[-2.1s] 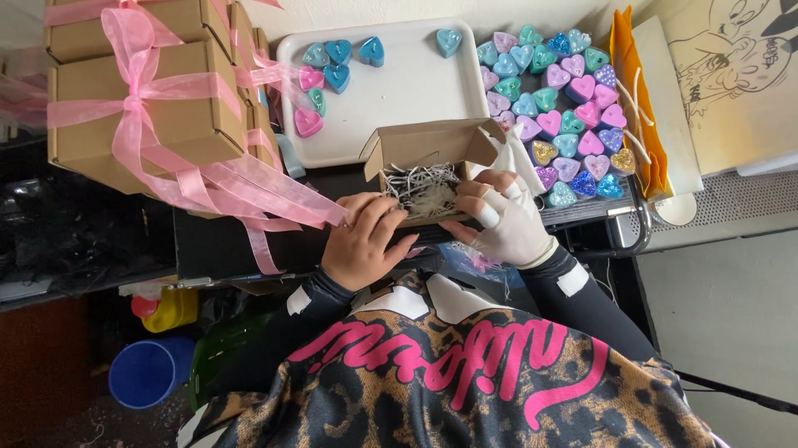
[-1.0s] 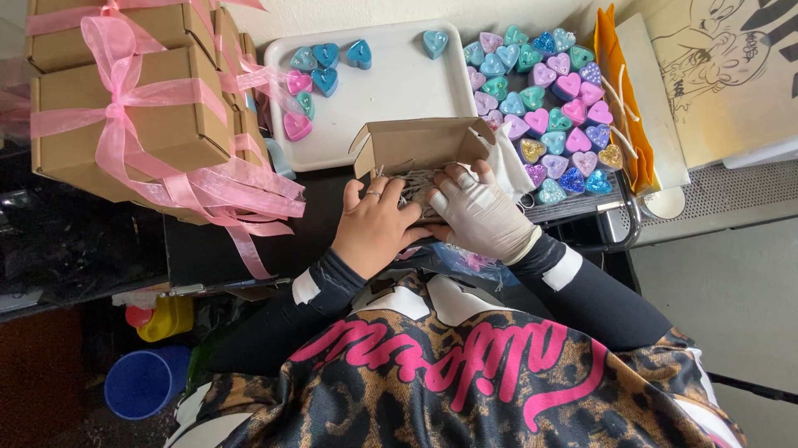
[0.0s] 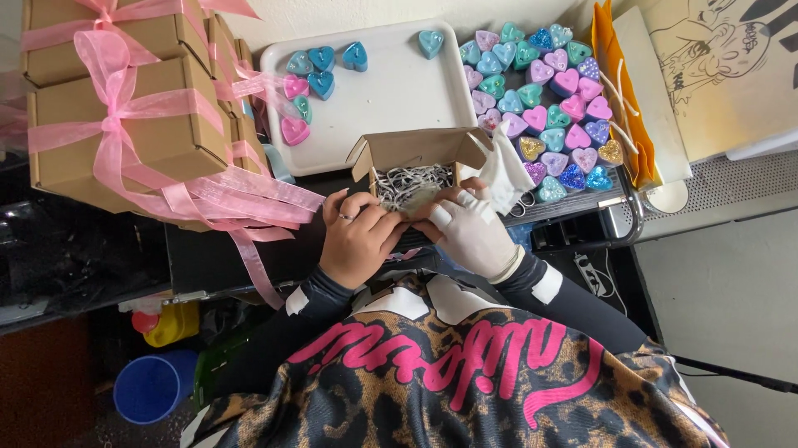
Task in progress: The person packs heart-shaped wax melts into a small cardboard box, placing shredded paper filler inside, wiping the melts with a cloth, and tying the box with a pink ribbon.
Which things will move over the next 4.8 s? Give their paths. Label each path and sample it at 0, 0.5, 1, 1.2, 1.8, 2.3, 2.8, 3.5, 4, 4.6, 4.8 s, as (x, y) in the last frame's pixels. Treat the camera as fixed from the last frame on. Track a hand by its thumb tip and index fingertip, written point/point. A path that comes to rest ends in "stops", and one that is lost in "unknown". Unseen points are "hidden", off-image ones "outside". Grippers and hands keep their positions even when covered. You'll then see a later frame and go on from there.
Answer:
small open cardboard box: (414, 172) (415, 173) (425, 161) (427, 161) (425, 163) (425, 163) (389, 174) (372, 184) (374, 175) stops
shredded paper filler: (414, 188) (415, 191) (402, 193) (402, 186) (395, 190) (425, 183) (395, 191) (377, 196) stops
left hand: (403, 226)/(398, 218) (402, 227)/(397, 210) (394, 226)/(393, 207) (390, 227)/(387, 202) (389, 227)/(386, 210) (400, 218)/(395, 201) (376, 229)/(368, 219) (369, 231)/(357, 229) (369, 229)/(359, 220) (365, 237)/(362, 225) (365, 235)/(359, 224)
right hand: (419, 229)/(428, 216) (429, 222)/(454, 183) (396, 230)/(401, 180) (397, 228)/(407, 187) (389, 246)/(396, 199) (477, 217)/(482, 205) (461, 236)/(460, 202) (480, 238)/(490, 189) (443, 237)/(451, 191) (532, 175)/(541, 170) (529, 175)/(537, 172)

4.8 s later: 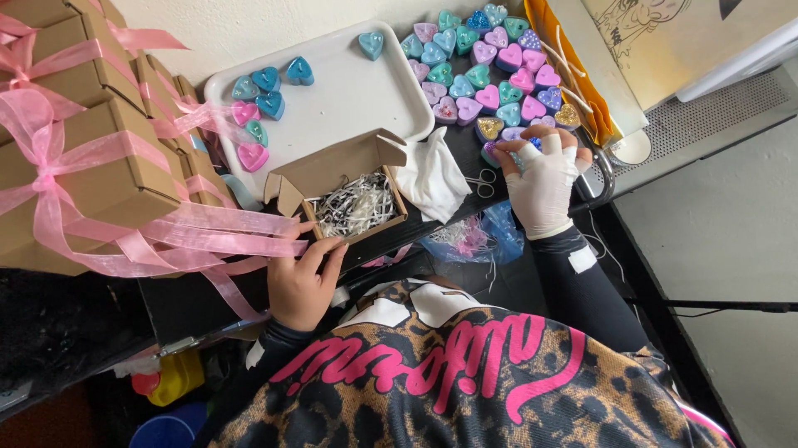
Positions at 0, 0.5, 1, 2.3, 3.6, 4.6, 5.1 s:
small open cardboard box: (344, 189) (316, 189) (310, 190) (323, 180) stops
shredded paper filler: (353, 204) (329, 206) (325, 208) (331, 197) stops
purple glitter heart wax melt: (491, 152) (477, 170) (396, 217) (395, 180) stops
left hand: (343, 248)/(335, 238) (321, 250)/(311, 242) (318, 249)/(305, 243) (320, 237)/(308, 229) stops
right hand: (495, 156)/(502, 151) (492, 173)/(488, 173) (411, 222)/(402, 214) (561, 106)/(568, 94) (567, 99)/(568, 97) (561, 97)/(567, 93) (512, 89)/(522, 81)

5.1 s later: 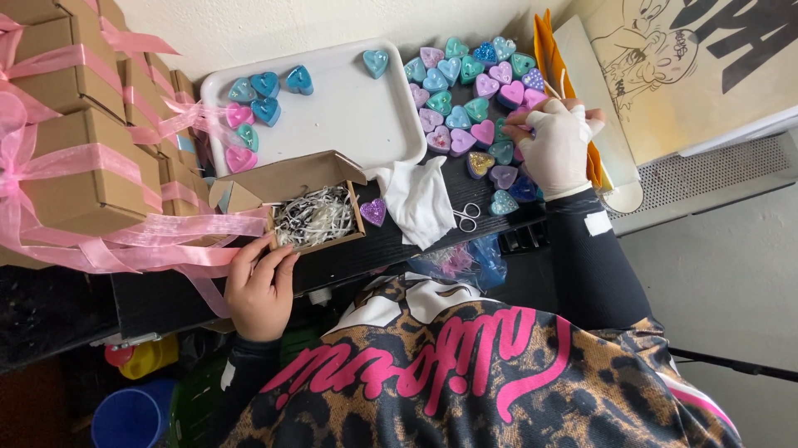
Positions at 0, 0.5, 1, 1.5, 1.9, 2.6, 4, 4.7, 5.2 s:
teal green heart wax melt: (503, 128) (510, 136) (389, 246) (399, 238) (399, 238) (416, 235) (402, 139) (445, 187) (429, 199)
white cloth: (419, 200) (419, 200) (419, 200) (419, 198) (452, 168) (483, 205) (434, 145) (464, 199) (455, 180)
left hand: (295, 255)/(285, 247) (296, 253)/(285, 246) (293, 257)/(283, 248) (313, 269)/(300, 272) (399, 248)/(399, 215) (426, 264)/(414, 212) (393, 144)/(405, 138) (448, 199)/(442, 168) (440, 211)/(419, 181)
right hand: (503, 131)/(513, 124) (522, 137)/(524, 139) (399, 248)/(392, 245) (433, 229)/(418, 200) (472, 199)/(473, 178) (521, 208)/(511, 194) (406, 90)/(400, 91) (476, 193)/(469, 156) (475, 183)/(471, 150)

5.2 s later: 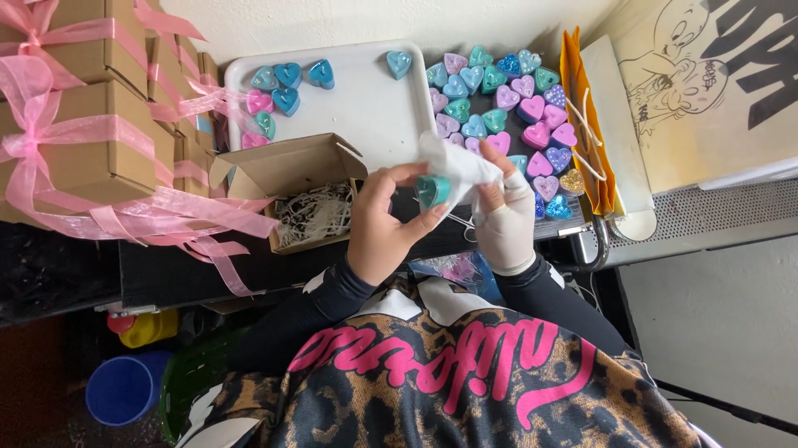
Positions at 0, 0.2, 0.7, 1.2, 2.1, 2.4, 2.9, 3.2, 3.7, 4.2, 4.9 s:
teal green heart wax melt: (431, 190) (429, 193) (424, 199) (425, 213) (428, 246) (411, 230) (381, 215) (391, 234) (306, 210) stops
white cloth: (459, 172) (428, 196) (451, 231) (426, 217) (484, 204) (448, 216) (403, 262) (456, 208) (421, 243) (442, 238) (453, 237)
left hand: (441, 203)/(423, 172) (440, 215)/(420, 189) (429, 222)/(419, 182) (432, 235)/(424, 207) (426, 269)/(427, 218) (412, 245)/(425, 203) (374, 217)/(414, 221) (383, 248)/(404, 206) (339, 216)/(317, 181) (327, 218)/(304, 201) (361, 223)/(344, 193)
right hand: (480, 180)/(478, 146) (450, 208)/(433, 178) (479, 245)/(459, 225) (451, 249)/(440, 219) (510, 199)/(509, 169) (477, 229)/(476, 189) (433, 284)/(401, 278) (481, 201)/(466, 171) (450, 248)/(430, 242) (468, 229)/(449, 217) (476, 226)/(457, 214)

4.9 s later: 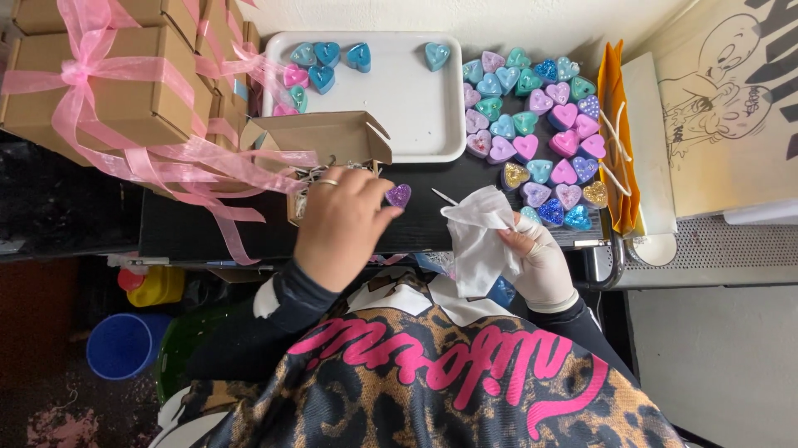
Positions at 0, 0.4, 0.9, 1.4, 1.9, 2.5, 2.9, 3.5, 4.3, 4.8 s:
purple glitter heart wax melt: (398, 195) (415, 203) (444, 215) (445, 219) (447, 223) (467, 222) (453, 227) (440, 231) (438, 222) (417, 224)
white cloth: (480, 238) (490, 240) (468, 212) (451, 240) (468, 216) (484, 211) (472, 205) (462, 236) (442, 254) (422, 257)
left hand: (394, 209)/(383, 176) (412, 210)/(401, 185) (443, 228)/(430, 171) (450, 236)/(414, 161) (468, 250)/(453, 200) (473, 244)/(461, 205) (476, 248)/(457, 195) (454, 266)/(454, 206) (431, 242)/(428, 209) (427, 250)/(409, 189)
right hand: (504, 230)/(487, 215) (515, 235)/(498, 217) (479, 234)/(478, 195) (454, 264)/(468, 247) (472, 247)/(477, 199) (483, 240)/(487, 215) (476, 248)/(465, 221) (467, 240)/(449, 225) (461, 225)/(434, 203) (427, 236)/(423, 218)

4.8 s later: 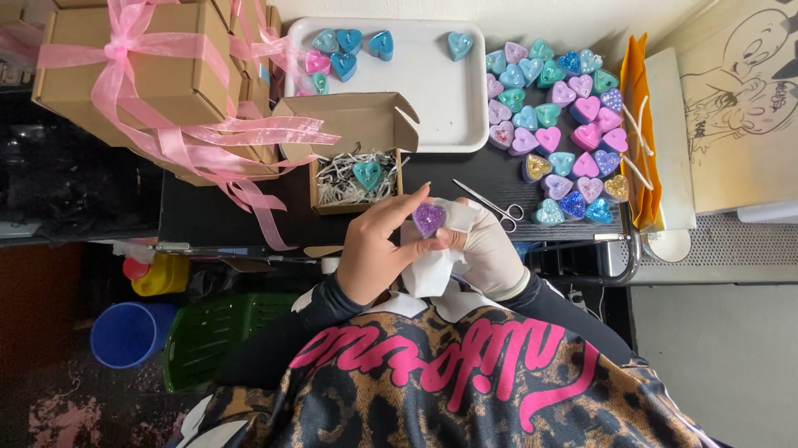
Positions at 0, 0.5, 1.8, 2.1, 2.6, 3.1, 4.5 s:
small open cardboard box: (354, 152) (354, 152) (416, 157) (414, 155) (414, 147) stops
shredded paper filler: (352, 178) (352, 178) (418, 190) (413, 192) (414, 191) (415, 190) (414, 196)
purple glitter heart wax melt: (429, 219) (318, 178) (398, 187) (398, 186) (400, 186) (401, 188) (396, 192)
teal green heart wax melt: (367, 174) (367, 174) (423, 185) (418, 186) (424, 187) (425, 188) (422, 193)
white cloth: (435, 251) (467, 176) (520, 191) stops
left hand: (439, 245)/(424, 183) (341, 195)/(317, 163) (415, 207)/(390, 182) (404, 207)/(385, 184) (396, 204)/(384, 179) (393, 204)/(383, 180) (402, 211)/(394, 180)
right hand: (440, 231)/(436, 213) (465, 193)/(466, 180) (435, 201)/(424, 171) (427, 208)/(416, 168) (422, 208)/(426, 170) stops

